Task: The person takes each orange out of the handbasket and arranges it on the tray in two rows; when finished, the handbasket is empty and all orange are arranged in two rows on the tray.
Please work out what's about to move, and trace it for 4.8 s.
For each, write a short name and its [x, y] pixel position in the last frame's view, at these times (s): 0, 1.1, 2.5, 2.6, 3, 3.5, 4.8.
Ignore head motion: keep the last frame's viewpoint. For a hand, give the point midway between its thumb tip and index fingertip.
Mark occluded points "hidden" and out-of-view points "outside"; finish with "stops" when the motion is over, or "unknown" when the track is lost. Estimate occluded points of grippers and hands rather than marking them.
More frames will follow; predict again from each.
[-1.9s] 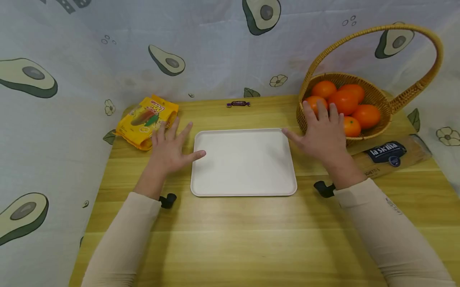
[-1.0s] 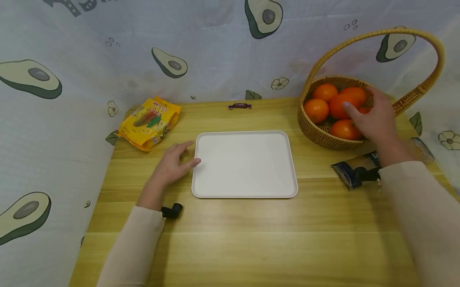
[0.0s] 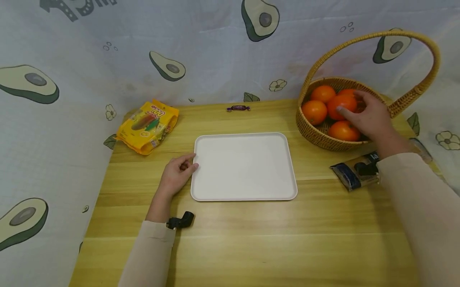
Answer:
orange: [342, 106] [347, 104] [279, 137] [273, 141] [242, 152] [215, 146] [205, 142]
right hand: [358, 97] [360, 96] [287, 138] [280, 142] [249, 153] [221, 147] [212, 141]

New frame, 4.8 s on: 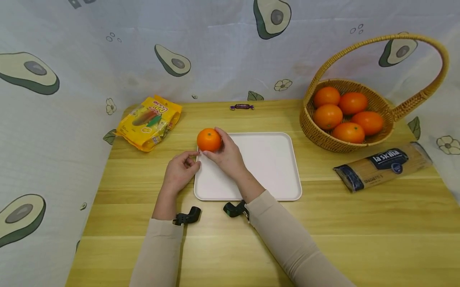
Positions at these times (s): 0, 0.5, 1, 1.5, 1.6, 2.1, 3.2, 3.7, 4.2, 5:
right hand: [217, 140] [218, 140] [219, 140] [235, 132] [242, 131] [283, 133] [364, 124] [362, 127] [359, 129] [357, 128]

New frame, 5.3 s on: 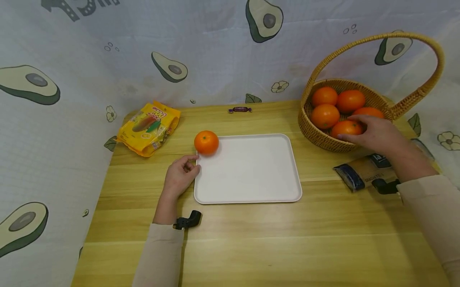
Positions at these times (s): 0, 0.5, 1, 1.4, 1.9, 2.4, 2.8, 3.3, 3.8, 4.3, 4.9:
orange: [347, 129] [352, 119] [342, 116] [321, 125] [291, 144] [268, 155] [253, 155] [238, 146] [235, 136] [236, 140] [236, 141]
right hand: [355, 128] [362, 115] [353, 113] [328, 125] [298, 145] [274, 157] [259, 155] [244, 145] [241, 133] [242, 137] [242, 139]

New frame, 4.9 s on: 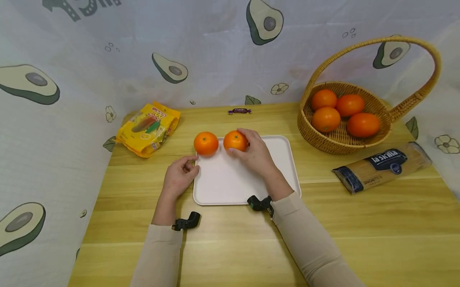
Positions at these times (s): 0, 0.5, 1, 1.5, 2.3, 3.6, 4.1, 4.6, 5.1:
right hand: [241, 140] [242, 139] [247, 135] [260, 137] [339, 126] [337, 122] [336, 122] [337, 121] [342, 117]

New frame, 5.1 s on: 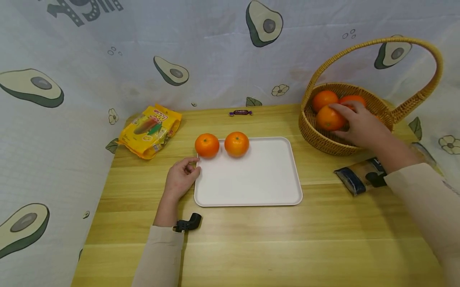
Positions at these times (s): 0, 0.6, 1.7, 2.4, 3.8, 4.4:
orange: [331, 118] [331, 121] [286, 148] [281, 140] [284, 144] [284, 144]
right hand: [343, 118] [343, 124] [297, 150] [291, 140] [296, 143] [296, 142]

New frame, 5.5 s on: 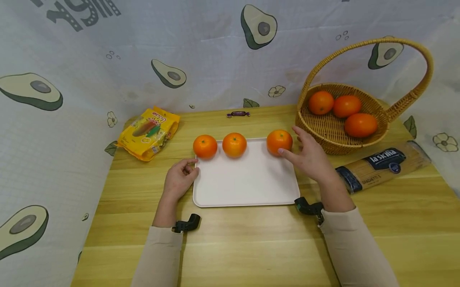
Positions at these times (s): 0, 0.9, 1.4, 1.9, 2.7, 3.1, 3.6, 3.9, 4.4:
orange: [361, 125] [361, 125] [361, 125] [359, 125] [357, 124] [357, 125] [358, 121] [355, 118] [342, 117]
right hand: [296, 137] [342, 131] [359, 126] [364, 124] [366, 123] [365, 123] [366, 118] [364, 115] [349, 116]

